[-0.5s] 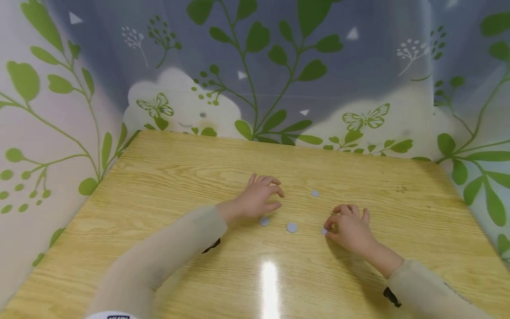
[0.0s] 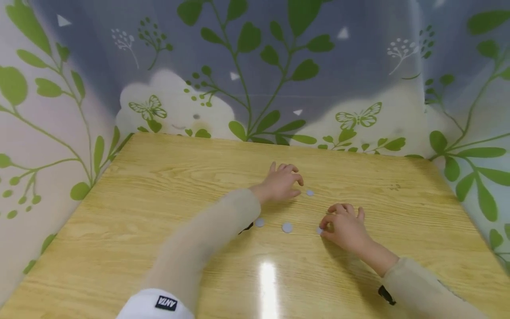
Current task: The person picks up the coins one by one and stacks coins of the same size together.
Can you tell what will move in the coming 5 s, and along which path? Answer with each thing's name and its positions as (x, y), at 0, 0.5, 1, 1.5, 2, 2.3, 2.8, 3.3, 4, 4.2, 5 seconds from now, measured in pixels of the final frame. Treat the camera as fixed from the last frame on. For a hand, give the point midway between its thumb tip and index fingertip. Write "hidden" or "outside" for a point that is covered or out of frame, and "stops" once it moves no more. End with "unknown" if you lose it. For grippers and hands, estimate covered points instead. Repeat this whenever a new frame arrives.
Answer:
small silver coin: (309, 193) (309, 193) (311, 194) (310, 195) hidden hidden hidden (309, 193) (310, 199) (309, 201) (312, 212)
left hand: (299, 189) (310, 189) (309, 193) (308, 194) (306, 194) (306, 194) (307, 192) (307, 193) (304, 194) (302, 196) (305, 208)

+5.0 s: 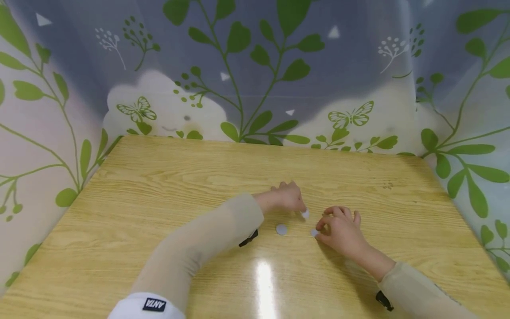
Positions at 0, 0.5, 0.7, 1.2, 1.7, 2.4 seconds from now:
small silver coin: (305, 214) (310, 225) (312, 228) (313, 231) stops
left hand: (299, 209) (303, 217) (305, 219) (308, 224) stops

